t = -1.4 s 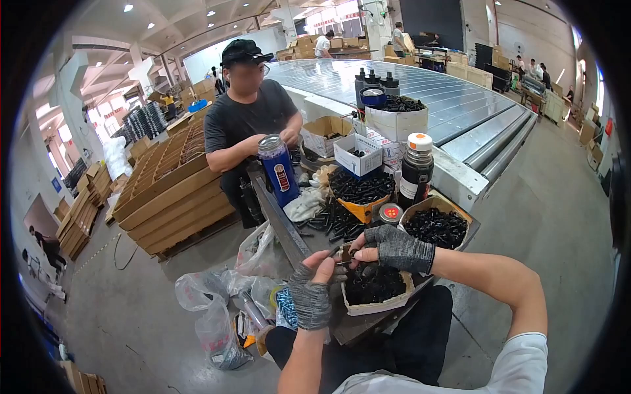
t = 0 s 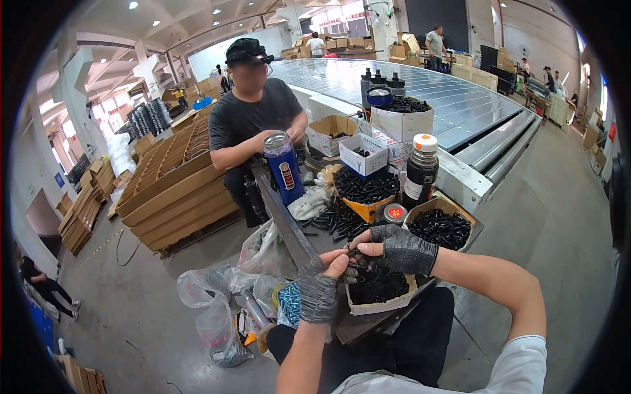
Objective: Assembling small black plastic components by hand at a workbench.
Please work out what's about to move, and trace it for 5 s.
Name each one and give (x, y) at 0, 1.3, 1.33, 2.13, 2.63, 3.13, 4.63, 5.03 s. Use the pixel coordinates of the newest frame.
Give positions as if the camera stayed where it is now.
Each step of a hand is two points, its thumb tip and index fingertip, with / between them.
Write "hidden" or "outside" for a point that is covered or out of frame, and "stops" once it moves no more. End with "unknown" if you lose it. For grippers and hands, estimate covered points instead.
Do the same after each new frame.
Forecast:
bunch of black bolts: (349, 255) (342, 247) (343, 247) (340, 247) (339, 245) (339, 245) (342, 250) (304, 258)
left hand: (344, 256)/(345, 250) (333, 253)/(335, 246) (333, 253)/(335, 245) (331, 252)/(331, 245) (335, 253)/(333, 244) (333, 252)/(331, 244) (330, 256)/(332, 248) (295, 257)/(296, 249)
right hand: (360, 246)/(351, 248) (368, 252)/(357, 240) (368, 252)/(358, 239) (368, 247)/(359, 242) (364, 248)/(352, 228) (356, 245)/(353, 225) (372, 260)/(368, 247) (495, 242)/(499, 224)

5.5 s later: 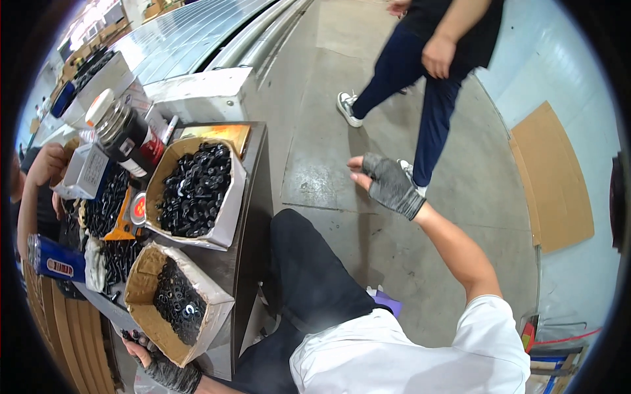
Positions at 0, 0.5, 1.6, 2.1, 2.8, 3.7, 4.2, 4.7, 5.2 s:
bunch of black bolts: (134, 338) (140, 328) (135, 320) (126, 322) (122, 332) (172, 209) hidden hidden hidden
left hand: (124, 342)/(126, 327) (134, 339)/(138, 323) (135, 334)/(131, 320) (128, 335)/(126, 323) (128, 339)/(119, 318) (153, 343)/(150, 333) (151, 341)/(147, 333) (116, 293)/(109, 284) (121, 286)/(113, 273)
right hand: (352, 179)/(350, 165) (217, 248)/(205, 240) (136, 323)/(136, 314) (129, 329)/(122, 324) (119, 332)/(108, 325) (186, 200)/(171, 207) (193, 217)/(182, 218) (203, 328)/(190, 320) (198, 299)/(186, 296)

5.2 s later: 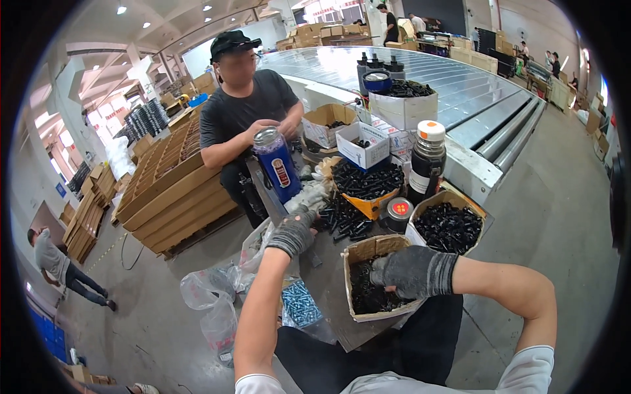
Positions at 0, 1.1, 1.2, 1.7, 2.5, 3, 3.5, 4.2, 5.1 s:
bunch of black bolts: (317, 219) (321, 224) (328, 223) (309, 216) (343, 263) (337, 273) (338, 273) (344, 265) (342, 262)
left hand: (313, 231)/(314, 218) (321, 235)/(317, 219) (323, 235)/(320, 221) (311, 219)/(314, 212) (344, 269)/(341, 257) (331, 276)/(326, 266) (335, 277)/(330, 266) (341, 270)/(337, 259) (341, 268)/(336, 258)
right hand: (389, 289)/(381, 281) (375, 276)/(369, 270) (379, 276)/(371, 270) (374, 263)/(370, 260) (386, 262)/(373, 259) (383, 301)/(363, 279) (376, 276)/(365, 274) (375, 265)/(358, 262) (370, 261)/(358, 257)

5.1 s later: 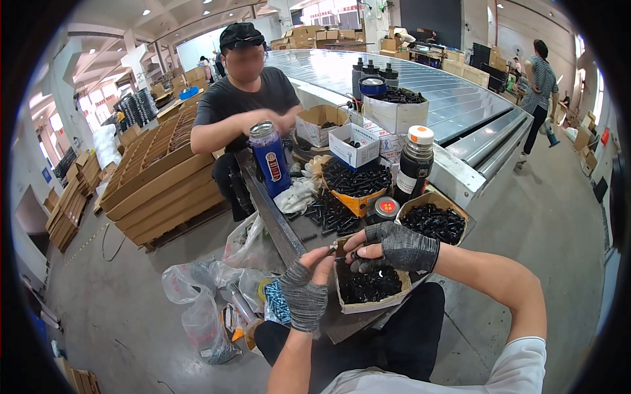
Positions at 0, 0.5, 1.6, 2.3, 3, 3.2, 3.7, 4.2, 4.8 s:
bunch of black bolts: (332, 254) (333, 251) (336, 248) (337, 241) (338, 239) (338, 239) (341, 238) stops
left hand: (331, 260)/(327, 250) (330, 256)/(324, 246) (332, 253)/(327, 246) (332, 244)/(325, 237) (334, 242)/(326, 236) (333, 241)/(326, 235) (336, 235)/(331, 231) (332, 234)/(330, 231) (338, 233)/(335, 230)
right hand: (359, 254)/(347, 251) (355, 250)/(346, 247) (352, 248)/(347, 242) (358, 246)/(354, 241) (359, 245)/(357, 240) (360, 244)/(358, 238) (358, 239)/(356, 234) (363, 236)/(360, 231) (362, 239)/(354, 227)

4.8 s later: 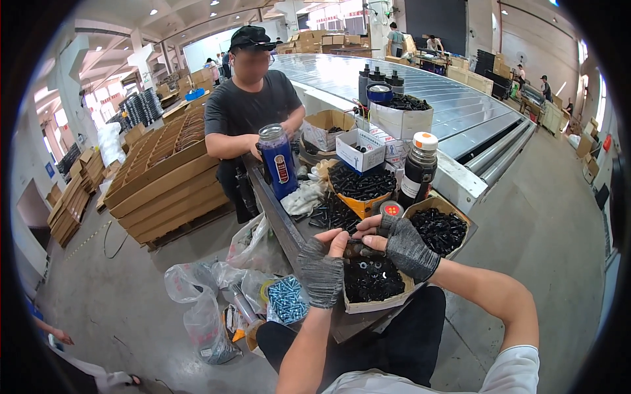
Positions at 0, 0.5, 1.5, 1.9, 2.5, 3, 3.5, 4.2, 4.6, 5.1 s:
bunch of black bolts: (350, 238) (345, 234) (352, 237) (354, 246) (343, 246) (338, 249) (352, 252) (341, 253) (344, 256) (341, 248)
left hand: (343, 234)/(340, 231) (337, 230)/(337, 229) (348, 238)/(348, 233) (348, 250)/(348, 240) (341, 248)/(339, 244) (332, 250)/(330, 247) (346, 255)/(345, 249) (332, 249)/(338, 244) stops
right hand: (367, 240)/(359, 229) (358, 243)/(353, 232) (365, 240)/(361, 231) (379, 241)/(365, 229) (375, 245)/(364, 239) (364, 284)/(357, 276) (363, 243)/(357, 240) (378, 276)/(369, 270) (370, 261)/(369, 255) (354, 240)/(351, 235)

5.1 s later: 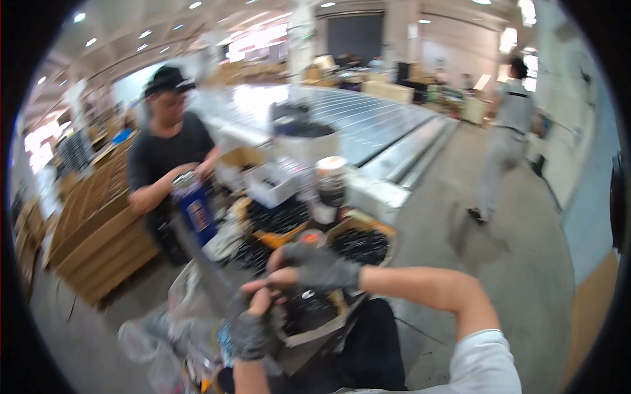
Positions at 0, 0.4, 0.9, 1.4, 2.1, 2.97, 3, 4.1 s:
bunch of black bolts: (267, 287) (257, 284) (263, 276) (274, 271) (368, 221) (373, 230) (373, 230) hidden
left hand: (262, 289)/(266, 283) (255, 286)/(260, 280) (267, 282)/(259, 269) (275, 277)/(269, 265) (241, 308)/(241, 303) (247, 312)/(249, 307) stops
right hand: (276, 278)/(273, 273) (267, 282)/(263, 274) (273, 271)/(266, 263) (283, 268)/(275, 262) (377, 226)/(366, 222) (385, 239)/(371, 235) (385, 238)/(370, 234) (368, 239)/(366, 229)

